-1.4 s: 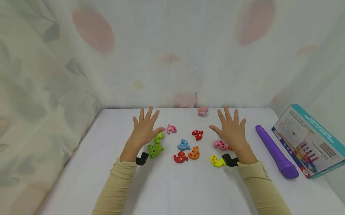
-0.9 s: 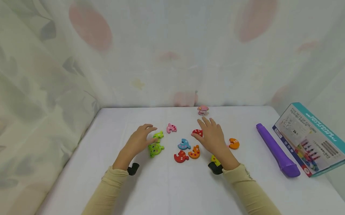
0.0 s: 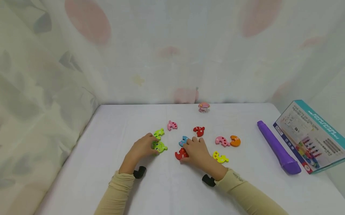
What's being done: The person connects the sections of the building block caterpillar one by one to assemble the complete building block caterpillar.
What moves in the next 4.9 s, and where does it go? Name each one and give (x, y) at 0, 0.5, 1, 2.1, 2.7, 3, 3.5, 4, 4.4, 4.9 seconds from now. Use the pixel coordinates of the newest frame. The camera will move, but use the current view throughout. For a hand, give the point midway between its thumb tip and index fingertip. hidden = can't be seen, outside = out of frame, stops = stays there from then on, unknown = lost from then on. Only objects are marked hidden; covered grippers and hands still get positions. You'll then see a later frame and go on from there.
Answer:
red caterpillar block: (181, 155) (178, 156) (168, 157) stops
orange spotted caterpillar block: (196, 150) (196, 150) (196, 150) (196, 150) (196, 150) (196, 150) (194, 150) (194, 151) (186, 155) (177, 159)
right hand: (178, 156) (174, 157) (164, 157) (163, 158) (164, 158) (175, 152) (190, 149) (190, 152) (181, 156) (171, 160)

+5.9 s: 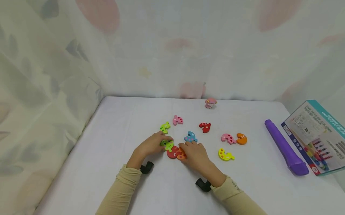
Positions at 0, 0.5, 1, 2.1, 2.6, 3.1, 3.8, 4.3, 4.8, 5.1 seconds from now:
pink spotted caterpillar block: (178, 120) (178, 120) (178, 120) (177, 121) (175, 123) (177, 127) (179, 142) (182, 145) stops
right hand: (176, 155) (180, 154) (182, 151) (174, 120) (173, 123) (173, 128) (174, 144) (177, 146) stops

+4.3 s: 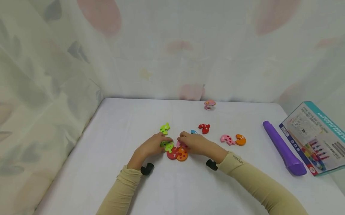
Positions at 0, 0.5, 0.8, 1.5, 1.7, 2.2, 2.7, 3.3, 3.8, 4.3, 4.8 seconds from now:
lime green striped caterpillar block: (165, 128) (165, 128) (165, 128) (165, 128) (165, 132) (167, 133) (180, 131) (184, 137) stops
right hand: (177, 147) (177, 147) (178, 147) (164, 127) (161, 130) (165, 133) (176, 132) (180, 139) stops

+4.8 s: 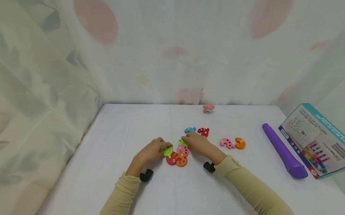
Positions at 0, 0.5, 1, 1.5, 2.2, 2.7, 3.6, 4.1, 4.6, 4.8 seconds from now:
blue caterpillar block: (190, 130) (190, 132) (190, 133) (191, 134) (193, 142) (192, 143) stops
yellow spotted caterpillar block: hidden hidden hidden hidden hidden hidden (224, 159) (222, 159) (217, 160) (215, 161)
right hand: (180, 144) (188, 133) (184, 133) (186, 135) (187, 145) (186, 146) (212, 138) (220, 160) (214, 162) (209, 162)

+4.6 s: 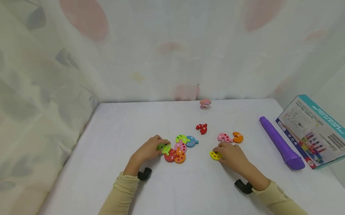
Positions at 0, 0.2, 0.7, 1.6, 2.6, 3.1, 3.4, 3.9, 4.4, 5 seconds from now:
yellow spotted caterpillar block: (215, 156) (213, 156) (207, 147) (198, 144) stops
red striped caterpillar block: (202, 128) (202, 128) (202, 128) (202, 128) (202, 128) (201, 129) (201, 129) (198, 134) stops
right hand: (212, 158) (208, 158) (200, 148) (191, 143) (198, 130) (197, 131) (196, 131) (194, 136) (194, 137) (202, 134)

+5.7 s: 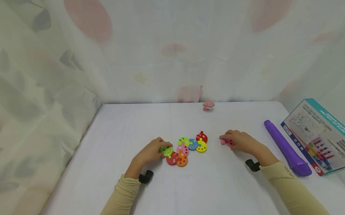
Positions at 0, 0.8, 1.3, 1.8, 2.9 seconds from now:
pink spotted caterpillar block: (226, 142) (206, 128) (202, 131) stops
right hand: (222, 144) (201, 131) (197, 133) (197, 133) (235, 142)

